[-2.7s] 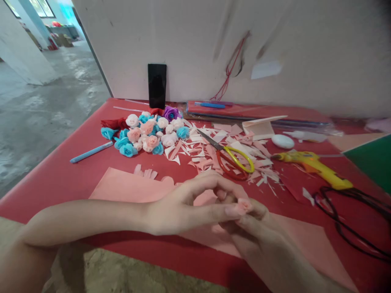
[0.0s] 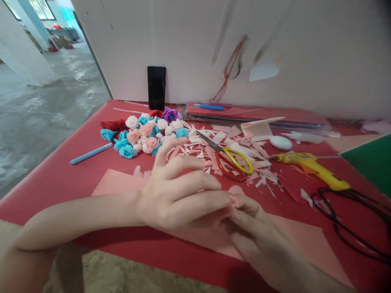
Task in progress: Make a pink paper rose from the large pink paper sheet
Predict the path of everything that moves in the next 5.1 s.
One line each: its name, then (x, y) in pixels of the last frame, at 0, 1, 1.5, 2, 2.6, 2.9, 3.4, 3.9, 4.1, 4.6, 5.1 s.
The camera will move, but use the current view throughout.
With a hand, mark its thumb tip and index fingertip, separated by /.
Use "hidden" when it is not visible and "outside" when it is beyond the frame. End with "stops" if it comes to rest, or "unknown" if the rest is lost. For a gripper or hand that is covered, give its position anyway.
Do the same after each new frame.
small pink paper rose in progress: (233, 201) (232, 204) (234, 205) (234, 203) (235, 207) (232, 208) (232, 207) (235, 210) (238, 207) (239, 207) (225, 219)
right hand: (226, 207)/(228, 208) (224, 211)/(226, 210) (227, 213)/(228, 211) (227, 211)/(227, 207) (228, 210)/(228, 208) (223, 211)/(224, 214) (228, 215)/(231, 210) (229, 212)/(231, 212) (234, 212)/(234, 212) (234, 207)/(233, 212) (226, 217)/(225, 230)

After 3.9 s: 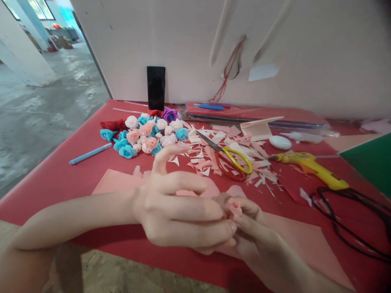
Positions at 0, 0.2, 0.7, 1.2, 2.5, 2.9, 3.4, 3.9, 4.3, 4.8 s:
small pink paper rose in progress: (235, 209) (237, 207) (238, 206) (225, 219) (213, 233) (208, 251) (204, 245) (206, 228) (207, 217) (214, 198)
left hand: (229, 223)/(224, 223) (234, 213)/(229, 201) (237, 213)/(235, 210) (229, 235)/(223, 224) (209, 240)/(212, 236) (201, 241)/(207, 259) (199, 239)/(202, 261) (218, 240)/(209, 246) (221, 238)/(214, 236) (214, 209)/(217, 208)
right hand: (229, 212)/(231, 212) (234, 211)/(233, 212) (233, 206)/(233, 212) (226, 217)/(225, 230) (213, 232)/(218, 252) (210, 252)/(211, 265) (208, 249)/(214, 267) (220, 235)/(213, 248) (219, 235)/(220, 251) (214, 211)/(218, 224)

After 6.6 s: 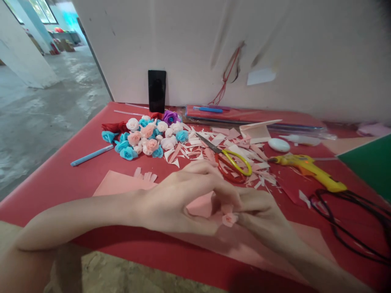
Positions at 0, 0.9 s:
left hand: (226, 214)/(234, 213) (229, 236)/(240, 213)
right hand: (222, 217)/(225, 231) (230, 212)/(227, 233)

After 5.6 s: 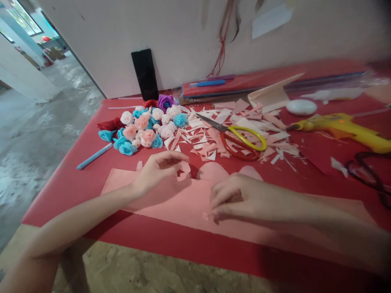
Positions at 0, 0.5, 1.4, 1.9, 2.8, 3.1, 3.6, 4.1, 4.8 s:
small pink paper rose in progress: (208, 216) (206, 183) (227, 192) (236, 202) (264, 186) (263, 179) (257, 178) (256, 177) (248, 161)
pink paper petal: (185, 168) (193, 177) (219, 179) (225, 185) hidden hidden hidden hidden hidden
left hand: (182, 164)/(187, 160) (195, 177)/(192, 173) (211, 179)/(212, 178) (218, 177)/(219, 183) (254, 178)/(267, 177) (251, 182)/(265, 178) (255, 185)/(259, 180) (254, 181)/(261, 182) (243, 168)/(252, 171)
right hand: (208, 214)/(214, 225) (207, 182)/(200, 190) (237, 190)/(224, 197) unknown

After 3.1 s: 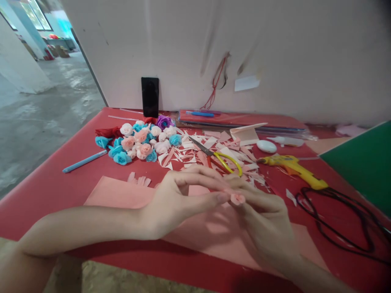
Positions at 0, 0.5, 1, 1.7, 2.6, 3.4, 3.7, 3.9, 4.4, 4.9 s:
small pink paper rose in progress: (238, 199) (234, 197) (233, 196) (228, 184) (222, 188) (224, 195) (225, 197) (225, 200) (219, 207) (220, 209)
left hand: (230, 200)/(239, 197) (233, 203)/(235, 199) (232, 199)/(236, 200) (225, 189)/(231, 192) (221, 193)/(221, 194) (228, 205)/(224, 200) (229, 208)/(225, 201) (230, 211)/(224, 204) (228, 213)/(222, 212) (217, 211)/(219, 212)
right hand: (224, 197)/(217, 197) (222, 195)/(218, 203) (223, 195)/(223, 190) (225, 193)/(222, 196) (216, 204)/(223, 191) (224, 201)/(225, 213) (226, 202)/(227, 214) (223, 204)/(227, 217) (224, 213)/(222, 228) (228, 208)/(220, 225)

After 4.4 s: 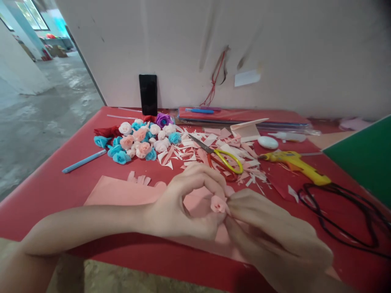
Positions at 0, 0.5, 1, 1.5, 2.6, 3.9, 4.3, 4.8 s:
small pink paper rose in progress: (218, 205) (219, 208) (213, 206) (213, 210) (216, 210) (229, 211) (257, 208) (247, 199)
left hand: (228, 212)/(222, 211) (216, 210)/(219, 211) (214, 216)/(218, 213) (209, 217)/(216, 222) (210, 208)/(217, 214) (218, 206)/(234, 193) (233, 199)/(242, 206) (238, 198)/(248, 209)
right hand: (224, 211)/(221, 226) (228, 206)/(219, 224) (231, 211)/(215, 222) (235, 210)/(223, 235) (236, 216)/(229, 240) (221, 205)/(220, 221) (243, 204)/(240, 219) (232, 201)/(231, 227)

